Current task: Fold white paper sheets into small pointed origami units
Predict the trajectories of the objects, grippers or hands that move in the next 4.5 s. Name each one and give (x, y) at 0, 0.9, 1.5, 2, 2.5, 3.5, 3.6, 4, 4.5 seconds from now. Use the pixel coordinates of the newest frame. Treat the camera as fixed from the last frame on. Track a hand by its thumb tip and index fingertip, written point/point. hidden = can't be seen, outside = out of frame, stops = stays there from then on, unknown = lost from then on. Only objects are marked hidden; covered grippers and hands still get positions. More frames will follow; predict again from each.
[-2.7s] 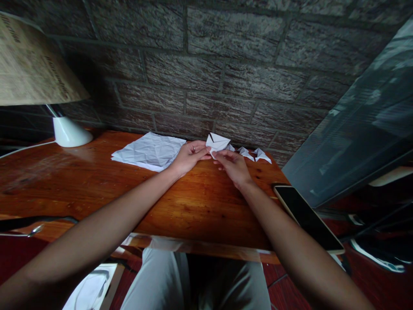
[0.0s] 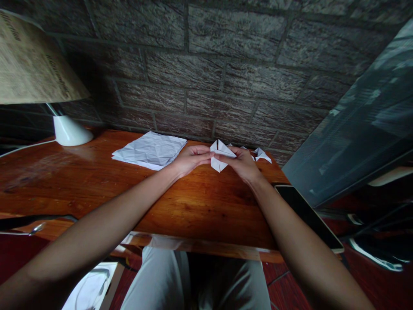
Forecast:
left hand: (215, 154)/(217, 153) (218, 159)/(219, 156) (217, 162)/(217, 157) (217, 155)/(217, 156) (217, 155)/(215, 157) (215, 151)/(214, 152) (215, 150)/(215, 152) (216, 154)/(217, 151) (215, 154)/(215, 152)

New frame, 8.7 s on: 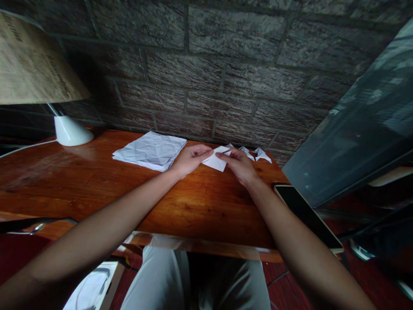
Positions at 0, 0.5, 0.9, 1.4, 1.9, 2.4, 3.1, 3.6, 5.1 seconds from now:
folded white paper: (217, 159) (218, 163) (219, 158) (211, 157) (209, 156) stops
left hand: (216, 152)/(214, 153) (219, 155)/(216, 156) (216, 152)/(216, 147) (212, 147)/(209, 142) (212, 146)/(209, 142) (211, 146)/(208, 143) (212, 145)/(206, 141) (208, 142)/(205, 138) (212, 145)/(209, 145)
right hand: (215, 153)/(215, 152) (220, 147)/(221, 155) (224, 144)/(223, 153) (219, 148)/(216, 153) (211, 154)/(212, 155) (211, 154)/(211, 156) (212, 152)/(210, 155) (214, 148)/(211, 159) (211, 154)/(210, 157)

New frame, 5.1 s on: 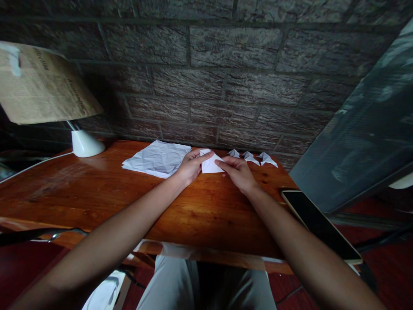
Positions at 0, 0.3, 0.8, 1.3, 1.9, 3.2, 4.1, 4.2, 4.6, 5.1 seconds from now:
folded white paper: (211, 163) (211, 163) (213, 162) (213, 163) (216, 161) (222, 169) (220, 164) (219, 166) (219, 165) (218, 162)
left hand: (216, 153)/(212, 152) (214, 149)/(211, 154) (217, 154)/(213, 154) (219, 158)/(214, 154) (219, 158)/(215, 154) (220, 162)/(217, 157) (219, 160)/(216, 153) (219, 161)/(216, 154) (220, 160)/(215, 150) (219, 156)/(216, 155)
right hand: (215, 161)/(214, 164) (215, 160)/(216, 165) (216, 159)/(218, 166) (220, 156)/(218, 164) (221, 156)/(220, 160) (222, 162)/(222, 160) (223, 158)/(221, 158) (223, 159)/(221, 157) (222, 161)/(220, 160) (221, 162)/(221, 161)

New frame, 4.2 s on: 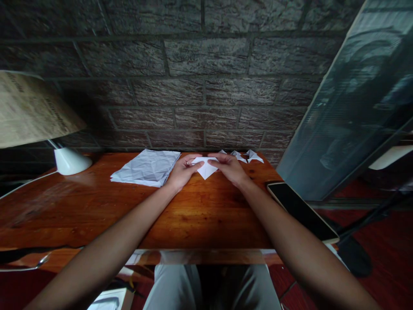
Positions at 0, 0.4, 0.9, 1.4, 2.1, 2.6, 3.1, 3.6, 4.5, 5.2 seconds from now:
left hand: (205, 162)/(202, 156) (205, 162)/(201, 153) (204, 158)/(202, 158) (203, 160)/(203, 162) (203, 160)/(202, 161) (201, 157)/(200, 159) (200, 154)/(199, 159) (202, 159)/(200, 158) stops

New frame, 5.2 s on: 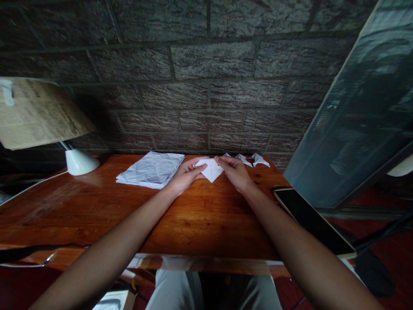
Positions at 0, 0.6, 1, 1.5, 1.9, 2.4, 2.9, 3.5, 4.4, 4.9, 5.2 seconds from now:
folded white paper: (210, 169) (210, 167) (209, 168) (210, 169) (210, 171) (209, 170) (206, 168) (201, 171) (200, 172) (201, 172) (206, 173)
left hand: (207, 164)/(209, 159) (209, 169)/(206, 157) (207, 168)/(209, 158) (207, 167)/(207, 159) (207, 169)/(207, 161) (205, 169)/(208, 159) (202, 157)/(200, 157) (206, 162)/(205, 161) (204, 161)/(201, 165) (206, 163)/(203, 165) (208, 164)/(206, 165)
right hand: (214, 157)/(212, 163) (213, 158)/(210, 162) (212, 158)/(209, 162) (211, 161)/(208, 162) (210, 163)/(207, 163) (209, 164)/(206, 162) (208, 162)/(209, 161) (203, 169)/(207, 169) (204, 171)/(205, 171) (241, 186)/(247, 169) (239, 178)/(243, 167)

